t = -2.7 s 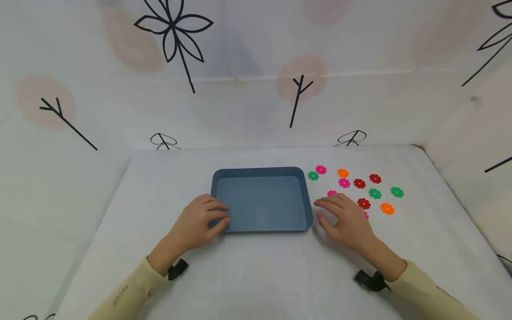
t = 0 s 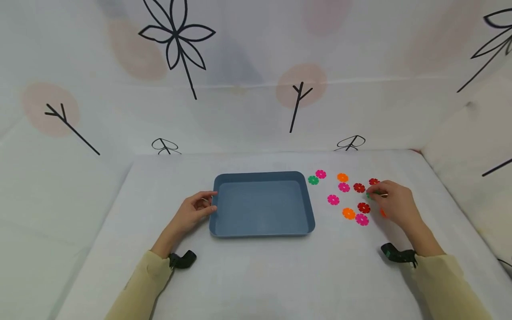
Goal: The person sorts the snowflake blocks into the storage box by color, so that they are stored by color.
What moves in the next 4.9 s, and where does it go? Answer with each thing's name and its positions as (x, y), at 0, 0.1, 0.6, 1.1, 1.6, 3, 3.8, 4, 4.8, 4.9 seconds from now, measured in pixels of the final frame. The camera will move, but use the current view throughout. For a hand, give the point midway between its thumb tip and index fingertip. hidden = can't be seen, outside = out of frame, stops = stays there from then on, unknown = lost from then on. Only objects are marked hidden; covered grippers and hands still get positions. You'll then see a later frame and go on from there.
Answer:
green snowflake block: (369, 196) (367, 191) (338, 180) (302, 183) (280, 184) (245, 192) (237, 193) stops
right hand: (377, 196) (374, 192) (347, 180) (311, 185) (288, 184) (253, 192) (245, 194) (247, 191) (296, 168) (305, 167)

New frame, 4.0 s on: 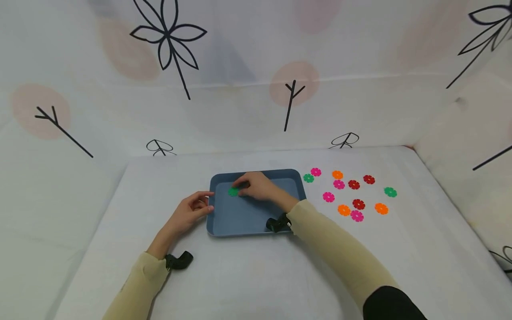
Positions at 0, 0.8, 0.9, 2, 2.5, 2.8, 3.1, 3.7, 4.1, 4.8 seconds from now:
green snowflake block: (309, 178) (309, 178) (309, 178) (308, 177) (311, 177) (310, 177) (306, 174) (295, 167) (279, 173) (254, 186)
right hand: (243, 190) (291, 166) (300, 165) (316, 176) (318, 177) (318, 176) (315, 174) (304, 165) (287, 171) (262, 185)

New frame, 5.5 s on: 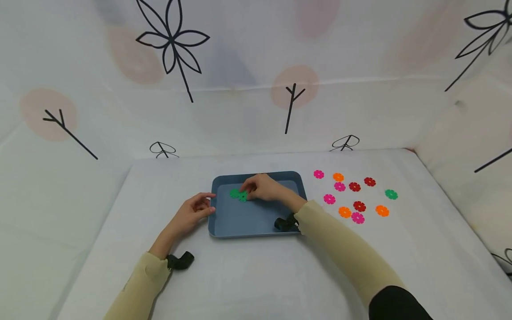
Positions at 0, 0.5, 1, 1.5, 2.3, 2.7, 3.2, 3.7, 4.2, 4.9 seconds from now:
green snowflake block: (242, 196) (239, 200) (236, 204) stops
right hand: (251, 195) (246, 199) (243, 203) (243, 201) (261, 183) (291, 172) (349, 171) (391, 182) (395, 187) (395, 192)

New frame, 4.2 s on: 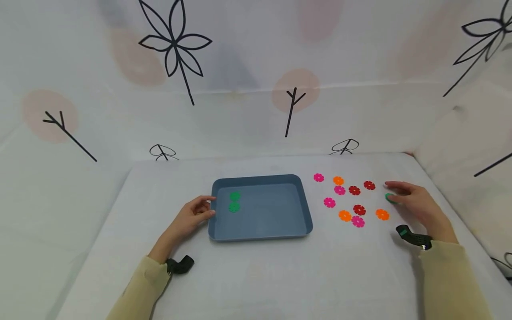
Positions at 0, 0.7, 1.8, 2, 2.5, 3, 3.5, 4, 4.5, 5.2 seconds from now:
green snowflake block: (390, 197) (389, 196) (391, 196) (392, 196) (381, 186) (348, 182) (313, 189) (287, 191) (269, 195) (246, 207)

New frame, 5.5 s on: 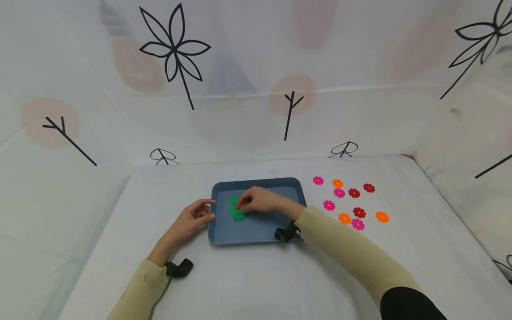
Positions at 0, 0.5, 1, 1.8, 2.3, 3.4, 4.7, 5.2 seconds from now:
right hand: (246, 211) (244, 214) (243, 215) (242, 215) (242, 213) (269, 198) (345, 179) (345, 180)

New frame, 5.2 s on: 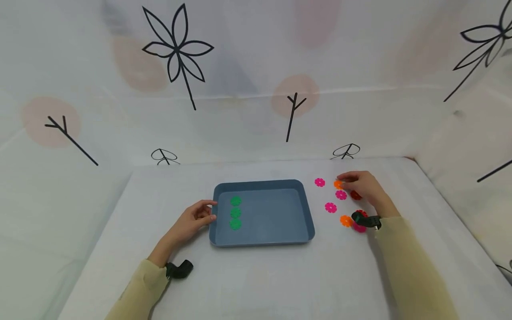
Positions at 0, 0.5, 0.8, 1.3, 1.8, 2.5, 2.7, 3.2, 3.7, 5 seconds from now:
orange snowflake block: (338, 184) (339, 184) (339, 184) (339, 184) (340, 184) (338, 181) (335, 176) (315, 172) (290, 178) (254, 197)
right hand: (347, 182) (348, 183) (348, 183) (347, 184) (346, 184) (348, 177) (346, 173) (326, 170) (301, 175) (263, 194)

